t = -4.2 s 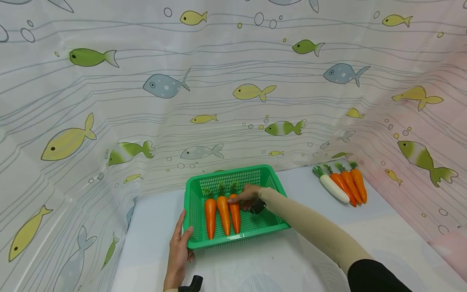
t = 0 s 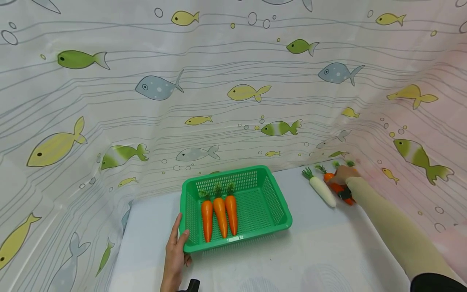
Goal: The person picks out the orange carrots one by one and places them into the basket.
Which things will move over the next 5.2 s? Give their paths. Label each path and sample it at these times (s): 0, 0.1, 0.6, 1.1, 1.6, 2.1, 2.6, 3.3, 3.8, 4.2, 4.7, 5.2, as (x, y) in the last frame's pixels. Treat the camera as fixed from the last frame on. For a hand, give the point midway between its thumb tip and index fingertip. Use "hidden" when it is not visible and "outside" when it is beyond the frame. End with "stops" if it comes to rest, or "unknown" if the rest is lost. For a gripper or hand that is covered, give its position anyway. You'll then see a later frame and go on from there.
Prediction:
orange toy carrot: (336, 186) (337, 186) (336, 180) (321, 172) (304, 168) (285, 173) (269, 180) (251, 195) (245, 200) (243, 206) (243, 209) (242, 210)
right hand: (330, 182) (330, 181) (330, 175) (316, 167) (298, 163) (280, 167) (264, 174) (245, 189) (239, 194) (238, 200) stops

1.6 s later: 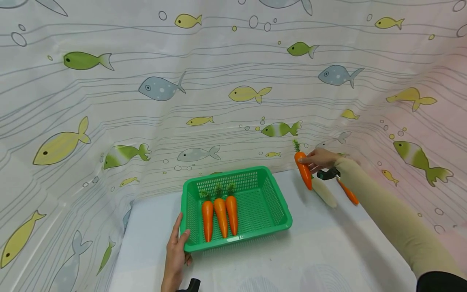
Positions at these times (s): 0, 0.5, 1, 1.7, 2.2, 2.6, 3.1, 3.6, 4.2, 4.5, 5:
orange toy carrot: (304, 169) (286, 174) (269, 180) (252, 194) (246, 199) (244, 205) (244, 209) stops
right hand: (298, 164) (281, 167) (264, 174) (246, 189) (240, 194) (238, 200) (238, 203) stops

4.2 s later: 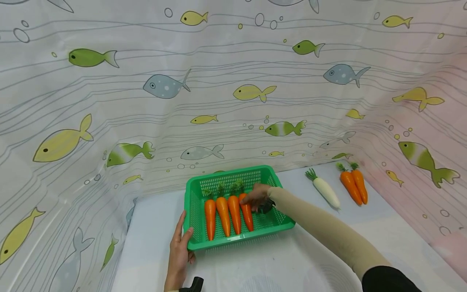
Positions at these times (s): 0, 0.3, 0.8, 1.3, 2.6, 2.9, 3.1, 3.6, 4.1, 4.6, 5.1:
right hand: (241, 204) (241, 205) (241, 205) (245, 199) (332, 162) unknown

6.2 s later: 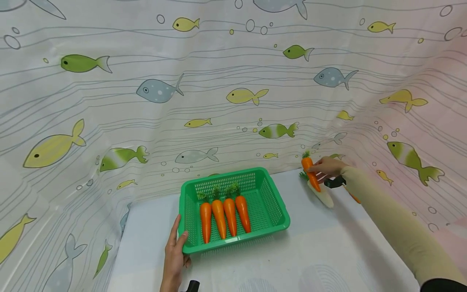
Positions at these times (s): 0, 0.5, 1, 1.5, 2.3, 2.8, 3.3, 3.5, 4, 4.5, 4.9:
orange toy carrot: (311, 173) (293, 175) (278, 182) (266, 189) (256, 203) (255, 205) (254, 209) stops
right hand: (307, 172) (288, 174) (273, 180) (261, 185) (250, 200) (250, 203) (250, 205) (250, 205) (248, 207) (248, 203) (248, 189)

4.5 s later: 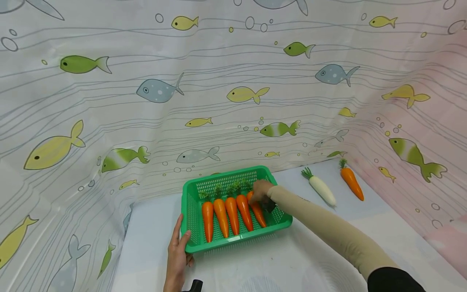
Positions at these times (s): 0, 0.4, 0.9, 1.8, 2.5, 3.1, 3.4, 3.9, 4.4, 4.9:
orange toy carrot: (352, 182) (352, 182) (352, 182) (352, 182) (351, 181) (350, 182) (350, 183) (346, 182) (335, 172) (311, 168)
right hand: (250, 202) (250, 188) (287, 164) (350, 182) (351, 184) (350, 182) (349, 182) (346, 181) (333, 168) (309, 161)

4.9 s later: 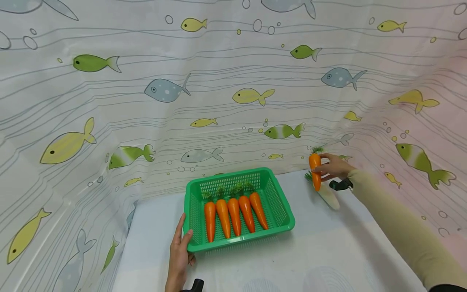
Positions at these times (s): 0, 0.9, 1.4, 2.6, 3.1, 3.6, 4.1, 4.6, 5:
orange toy carrot: (315, 170) (282, 177) (269, 186) (264, 198) (263, 201) (264, 206) stops
right hand: (313, 163) (277, 169) (263, 179) (260, 191) (261, 198) (262, 200) (259, 200) stops

